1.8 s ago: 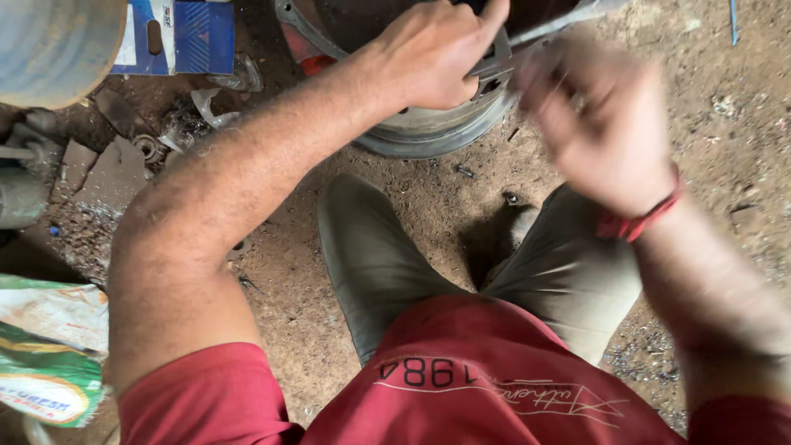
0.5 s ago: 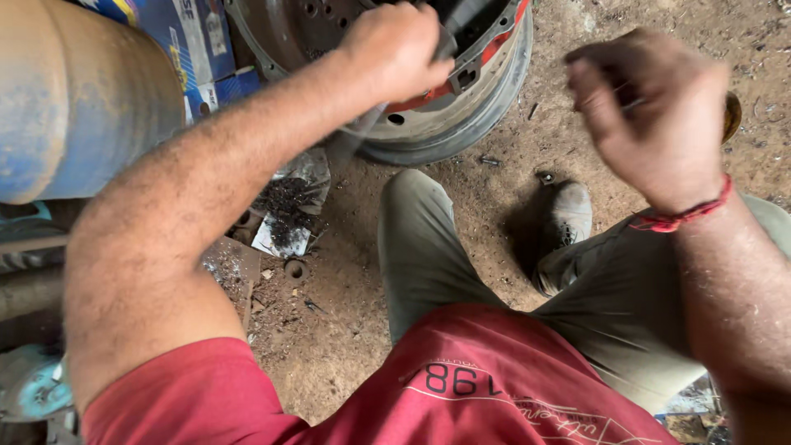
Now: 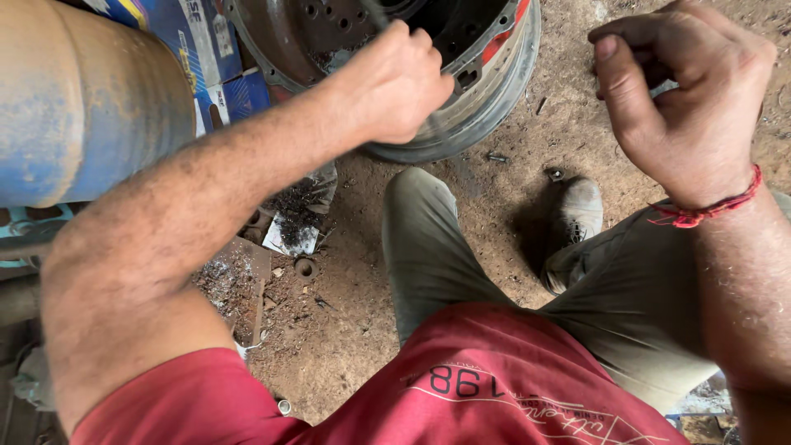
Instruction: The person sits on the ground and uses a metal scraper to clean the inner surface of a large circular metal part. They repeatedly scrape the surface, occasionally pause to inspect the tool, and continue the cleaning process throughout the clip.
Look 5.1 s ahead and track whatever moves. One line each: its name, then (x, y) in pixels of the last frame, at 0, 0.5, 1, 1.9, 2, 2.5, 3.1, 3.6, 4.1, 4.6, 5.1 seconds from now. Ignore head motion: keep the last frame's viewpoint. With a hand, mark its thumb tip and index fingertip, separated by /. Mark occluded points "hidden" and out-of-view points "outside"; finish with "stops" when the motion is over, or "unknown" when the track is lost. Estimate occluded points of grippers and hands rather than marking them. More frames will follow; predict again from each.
metal T-handle tap wrench with tap: (414, 80) (425, 62) (431, 63) (408, 74) (413, 76) (392, 91) (414, 93) (405, 110) (399, 95) (393, 81) (401, 76)
left hand: (418, 104)/(410, 85) (378, 79)/(400, 20) (367, 96)/(403, 105) (388, 82)/(403, 39) (403, 102)/(393, 52) (388, 97)/(452, 49) (354, 88)/(422, 29) (385, 122)/(393, 96) unknown
right hand: (621, 42)/(618, 53) (651, 34)/(633, 52) (600, 57)/(595, 59) (627, 15)/(626, 31) (608, 16)/(610, 30) (582, 31)/(585, 38) (579, 37)/(579, 41) (572, 45)/(577, 50) (602, 40)/(588, 37) (603, 24)/(588, 33) (589, 29)/(572, 32)

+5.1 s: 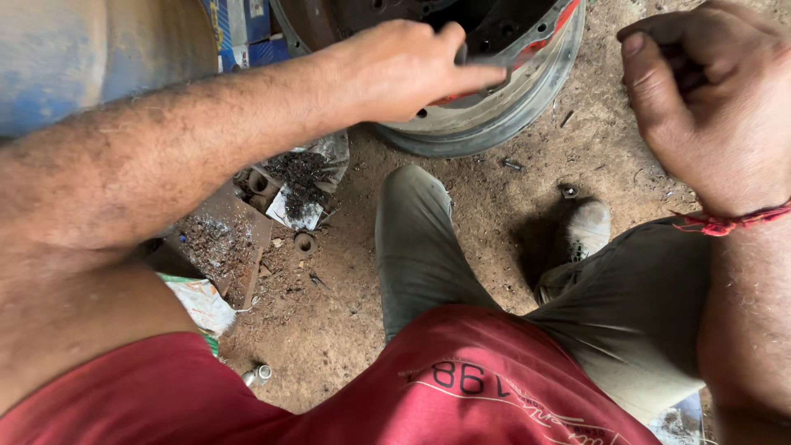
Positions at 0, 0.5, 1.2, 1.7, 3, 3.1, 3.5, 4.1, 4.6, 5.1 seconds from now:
metal T-handle tap wrench with tap: (445, 64) (429, 69) (428, 99) (445, 81) (488, 199) (487, 201) (507, 190) (519, 179) (504, 188) (510, 185)
small thin dark stick: (566, 119) (566, 119) (566, 119) (566, 119) (566, 119) (575, 118) (637, 59) hidden hidden hidden
left hand: (427, 87)/(492, 75) (428, 77)/(467, 20) (449, 55)/(439, 48) unknown
right hand: (657, 56)/(637, 55) (644, 63)/(636, 65) (438, 173)/(449, 172) (501, 156)/(502, 173) (604, 114)/(582, 99) (604, 111)/(583, 96) (655, 58)/(653, 54) (594, 117)/(597, 120) (585, 101)/(591, 99) (585, 93)/(583, 82)

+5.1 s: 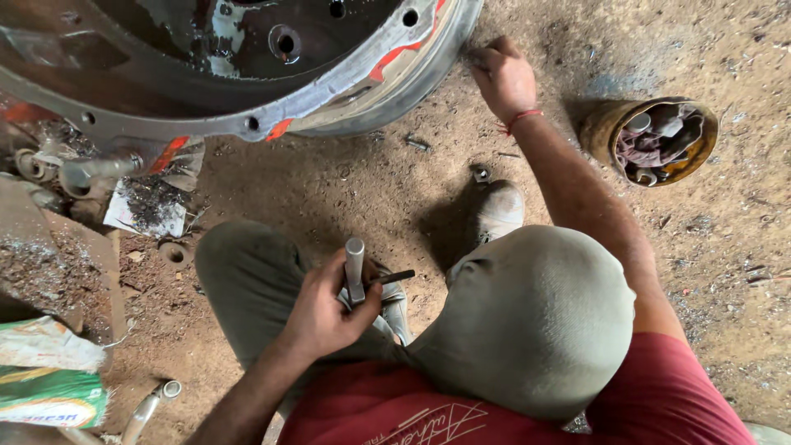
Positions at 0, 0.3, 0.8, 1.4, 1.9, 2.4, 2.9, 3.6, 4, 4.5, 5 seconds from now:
metal T-handle tap wrench with tap: (355, 288) (357, 293) (366, 281) (357, 276) (350, 275) (350, 251) (321, 281) (319, 321) (324, 328) (294, 321) (278, 308)
small thin dark stick: hidden hidden hidden hidden hidden (502, 132) (460, 263) (437, 253) (451, 248) hidden hidden
left hand: (377, 288)/(368, 275) (378, 293)/(369, 279) (385, 290)/(377, 274) (379, 282)/(370, 271) (372, 282)/(365, 269) (379, 244)/(354, 236) (352, 286)/(323, 275) (351, 326)/(321, 308) (358, 328)/(327, 317) (335, 323)/(310, 317) (326, 291)/(295, 299)
right hand: (473, 70)/(469, 55) (467, 74)/(468, 65) (479, 68)/(474, 63) (467, 75)/(467, 69) (481, 67)/(471, 55) (504, 155)/(497, 150) (395, 335)/(390, 330) (377, 336)/(387, 332) (401, 330)/(405, 338) (465, 356)/(473, 350) outside

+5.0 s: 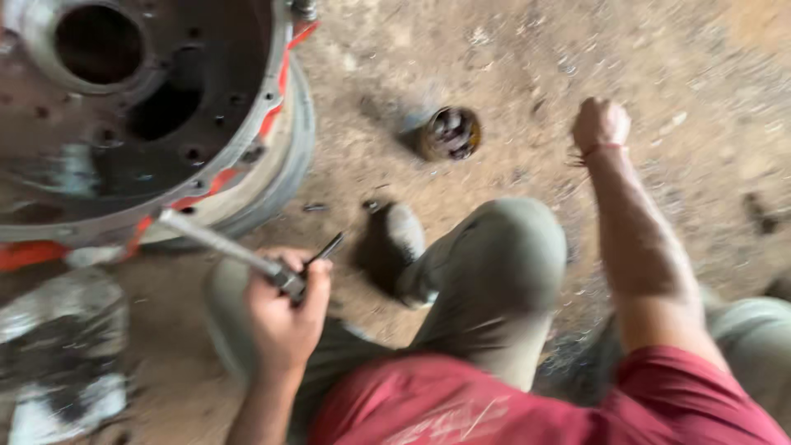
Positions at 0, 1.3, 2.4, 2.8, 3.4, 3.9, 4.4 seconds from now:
metal T-handle tap wrench with tap: (287, 279) (322, 255) (343, 261) (346, 247) (358, 250) (345, 255) (327, 282)
small thin dark stick: hidden (370, 235) (398, 221) (408, 216) (390, 220) hidden hidden
left hand: (315, 252)/(295, 260) (353, 244)/(328, 239) (354, 242)/(337, 225) (380, 251)/(377, 253) (384, 253)/(380, 253) (373, 259)/(370, 261) (338, 252)/(353, 244)
right hand: (560, 99)/(563, 96) (386, 240)/(390, 228) (581, 140)/(579, 140) (424, 221)/(425, 208) (400, 228)/(405, 218) (419, 180)/(425, 174) (685, 152)/(691, 148)

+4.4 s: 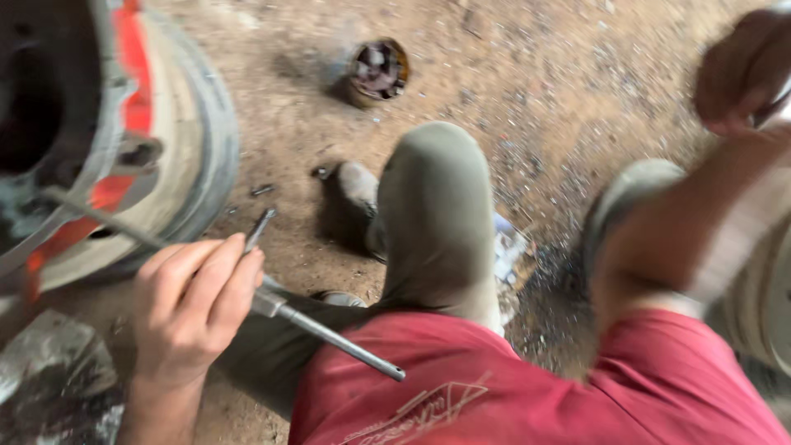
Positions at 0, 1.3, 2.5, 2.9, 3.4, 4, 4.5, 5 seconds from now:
metal T-handle tap wrench with tap: (247, 294) (299, 210) (305, 248) (234, 283) (266, 280) (295, 268) (275, 252) (287, 250)
small thin dark stick: hidden (356, 235) (334, 210) hidden hidden hidden hidden hidden
left hand: (256, 260)/(263, 249) (297, 223)/(296, 181) (330, 258)/(299, 237) (270, 286)/(233, 266) (295, 282)/(257, 259) (321, 274)/(290, 248) (305, 263)/(272, 248) (318, 258)/(286, 241)
right hand: (618, 65)/(624, 59) (367, 235)/(366, 226) (358, 215)/(359, 202) (559, 92)/(548, 84) (437, 128)/(435, 124) (430, 151)/(432, 150) (505, 217)/(507, 217) (487, 239)/(486, 240)

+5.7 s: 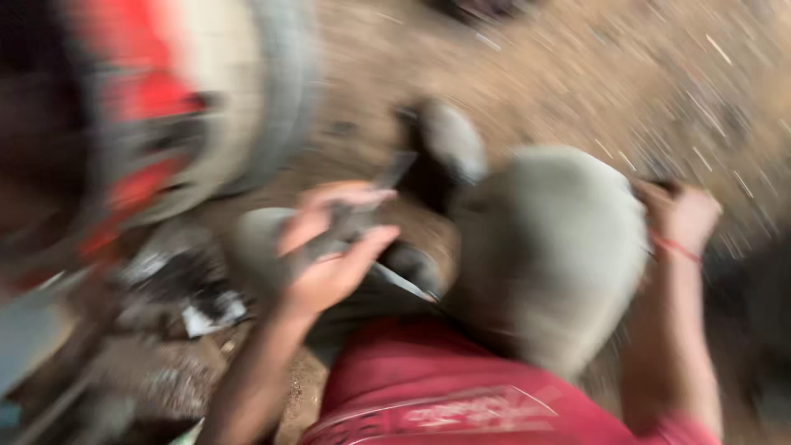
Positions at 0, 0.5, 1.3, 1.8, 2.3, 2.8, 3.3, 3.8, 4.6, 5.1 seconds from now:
metal T-handle tap wrench with tap: (346, 226) (348, 250) (370, 283) (352, 287) (278, 288) (251, 301) (264, 289) (91, 285) (91, 192) (46, 220)
short thin wire piece: hidden (407, 237) (395, 222) (389, 213) (375, 212) (357, 212) hidden hidden (312, 220) hidden
left hand: (394, 230)/(370, 195) (382, 265)/(349, 223) (392, 292)/(369, 265) (363, 288)/(358, 264) (318, 303)/(297, 268) (220, 251)/(238, 276) (258, 251)/(282, 279) (65, 260)/(116, 252) (119, 192)/(67, 188) (60, 213)/(33, 210)
right hand: (631, 177)/(641, 184) (429, 243)/(427, 223) (442, 196)/(458, 190) (412, 224)/(418, 214) (652, 90)/(649, 88) (377, 210)/(378, 196) (426, 192)/(432, 187) (577, 89)/(597, 48) (322, 217)/(314, 205) (228, 216)/(163, 160)

